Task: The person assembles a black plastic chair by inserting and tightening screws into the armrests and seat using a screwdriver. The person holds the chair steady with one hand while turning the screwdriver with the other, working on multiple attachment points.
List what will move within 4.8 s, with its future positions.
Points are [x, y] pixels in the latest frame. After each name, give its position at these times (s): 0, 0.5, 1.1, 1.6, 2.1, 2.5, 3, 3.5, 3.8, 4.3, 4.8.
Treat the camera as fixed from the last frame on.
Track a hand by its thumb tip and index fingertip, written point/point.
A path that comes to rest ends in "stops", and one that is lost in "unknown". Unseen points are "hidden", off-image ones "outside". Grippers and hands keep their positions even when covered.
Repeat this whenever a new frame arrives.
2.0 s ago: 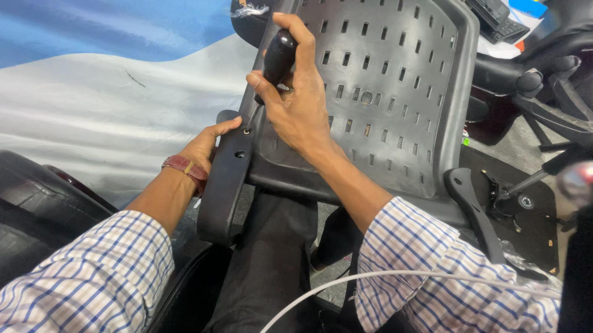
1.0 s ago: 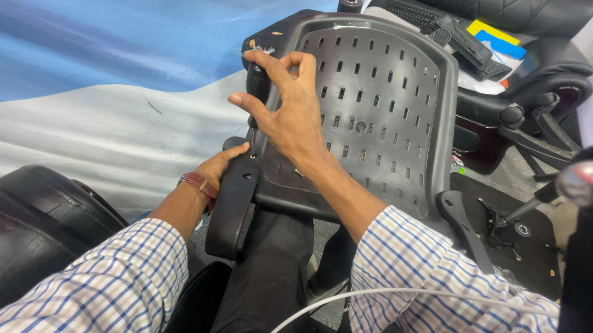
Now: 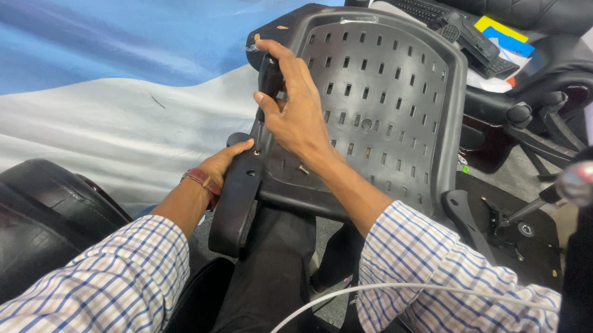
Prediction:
left hand: [253, 140]/[254, 153] [253, 141]/[254, 155] [253, 140]/[255, 153] [255, 143]/[256, 156] [255, 141]/[256, 156] [254, 141]/[255, 156] [253, 141]/[253, 157] [248, 137]/[242, 155] [254, 152]/[253, 157] [256, 152]/[252, 158] [257, 145]/[256, 151]
right hand: [256, 95]/[261, 40] [253, 85]/[258, 42] [250, 83]/[263, 49] [256, 83]/[274, 46] [255, 85]/[270, 45] [255, 82]/[267, 41] [252, 85]/[266, 44] [247, 85]/[250, 32] [247, 85]/[251, 40] [245, 84]/[248, 44] [242, 74]/[259, 28]

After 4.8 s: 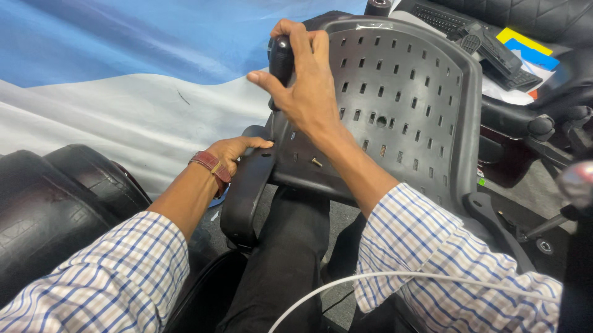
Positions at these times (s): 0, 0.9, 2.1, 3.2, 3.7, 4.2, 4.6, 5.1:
black-handled screwdriver: [278, 87] [278, 86] [280, 83] [286, 83] [282, 83] [289, 86] [322, 93] [322, 105]
curved black plastic armrest: [246, 187] [240, 187] [237, 185] [240, 184] [241, 184] [235, 187] [230, 185] [229, 174]
brass screw: [271, 142] [267, 142] [266, 140] [268, 139] [269, 140] [264, 143] [262, 144] [253, 131]
left hand: [268, 144]/[266, 151] [263, 144]/[260, 150] [259, 139]/[263, 146] [261, 140]/[260, 152] [262, 140]/[260, 151] [255, 129]/[251, 146] [267, 156]/[261, 156] [259, 149]/[250, 132]
right hand: [258, 71]/[276, 27] [274, 63]/[288, 19] [268, 74]/[287, 22] [269, 66]/[285, 28] [266, 81]/[288, 29] [281, 78]/[304, 33] [317, 82]/[351, 51] [322, 91]/[358, 68]

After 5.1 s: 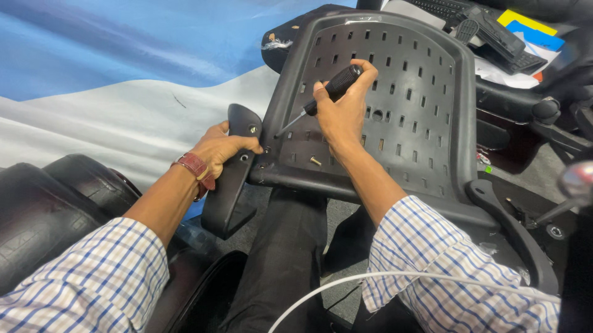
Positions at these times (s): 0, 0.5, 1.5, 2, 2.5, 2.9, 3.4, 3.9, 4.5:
black-handled screwdriver: [320, 100] [319, 113] [329, 153] [324, 154] [327, 146] [323, 144] [349, 146] [350, 158] [306, 168]
curved black plastic armrest: [230, 174] [232, 185] [249, 164] [253, 165] [246, 167] [247, 170] [246, 174] [239, 181] [226, 187]
brass screw: [252, 130] [255, 143] [281, 117] [285, 123] [284, 126] [286, 132] [305, 146] [315, 163] hidden
left hand: [258, 147]/[249, 130] [259, 161]/[242, 146] [285, 136]/[253, 116] [290, 145]/[254, 117] [286, 149]/[252, 119] [287, 153]/[253, 121] [281, 153]/[251, 129] [271, 160]/[238, 134] [253, 161]/[241, 148]
right hand: [318, 86]/[354, 61] [322, 80]/[350, 69] [285, 116]/[292, 123] [285, 125]/[289, 112] [282, 136]/[282, 126] [281, 139]/[286, 133] [311, 148]/[309, 138] [320, 165]/[320, 150] [258, 161]/[260, 153]

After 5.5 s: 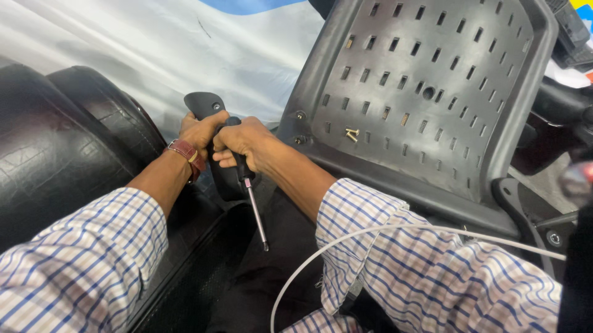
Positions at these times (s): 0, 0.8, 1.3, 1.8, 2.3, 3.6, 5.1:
black-handled screwdriver: [246, 180] [237, 179] [234, 186] [231, 191] [228, 193] [234, 182] [386, 131]
curved black plastic armrest: [217, 146] [221, 131] [210, 152] [199, 151] [203, 142] [219, 170] hidden
left hand: [228, 116]/[216, 113] [232, 112]/[227, 105] [228, 127]/[232, 131] [216, 135]/[208, 128] [210, 124]/[204, 107] [219, 124]/[217, 125] [332, 151]/[346, 134]
right hand: [217, 143]/[220, 143] [212, 142]/[214, 135] [212, 155]/[211, 153] [206, 157]/[202, 156] [196, 160]/[199, 158] [210, 143]/[211, 143] [405, 89]/[405, 94]

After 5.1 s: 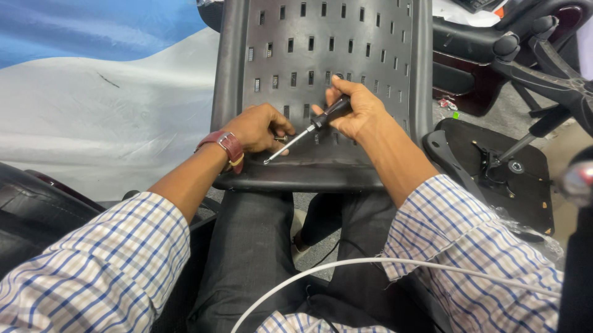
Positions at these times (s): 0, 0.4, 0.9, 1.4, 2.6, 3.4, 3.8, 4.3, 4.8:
black-handled screwdriver: [312, 127] [316, 132] [308, 135] [305, 128] [305, 128] [305, 128] [304, 122] [343, 107] [420, 104]
brass screw: [281, 139] [277, 132] [289, 119] [300, 107] hidden [305, 126] [286, 127] stops
brass screw: [282, 142] [278, 135] [289, 122] [300, 110] hidden [305, 132] [285, 133] stops
left hand: [282, 153]/[292, 134] [281, 141]/[280, 133] [284, 124]/[283, 127] [306, 95]/[305, 98] [309, 103]/[311, 100] [291, 113]/[293, 106] [275, 108]/[279, 97] [270, 100]/[273, 90] [287, 100]/[289, 92]
right hand: [336, 79]/[338, 84] [338, 108]/[356, 108] [326, 114]/[356, 119] [332, 110]/[352, 108] [335, 101]/[333, 98] [304, 144]/[302, 136] [314, 133]/[310, 115] [356, 124]/[354, 109] [403, 128]/[433, 115]

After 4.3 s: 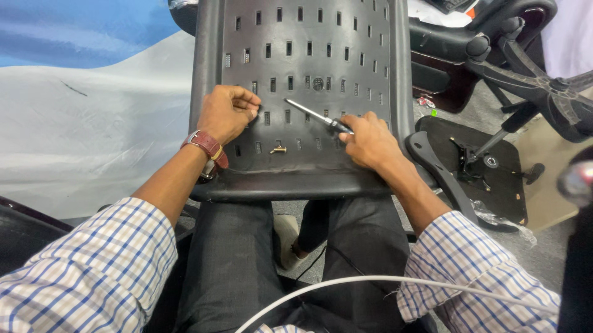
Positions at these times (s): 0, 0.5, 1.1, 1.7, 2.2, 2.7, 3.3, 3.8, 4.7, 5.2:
black-handled screwdriver: [331, 122] [405, 116] [421, 133] [426, 133] [421, 136] [402, 124] [391, 123] [395, 138] [361, 84] [381, 81]
slotted black plastic chair back: [307, 78] [307, 78] [309, 87] [309, 82] [305, 88] [280, 95] [269, 93] [255, 91] [267, 96] [281, 91]
left hand: [254, 113]/[257, 103] [272, 114]/[274, 105] [369, 185]/[360, 153] [329, 213]/[374, 169] [303, 214]/[356, 174] [286, 217]/[339, 169] [290, 218]/[334, 165] [299, 232]/[325, 163] [303, 221]/[335, 179] [310, 222]/[339, 184]
right hand: [342, 136]/[340, 121] [388, 138]/[416, 125] [392, 158]/[424, 147] [396, 163]/[415, 156] [385, 165]/[407, 157] [367, 155]/[388, 144] [359, 148]/[381, 143] [361, 143]/[385, 153] [342, 100]/[342, 97] [355, 100]/[361, 89]

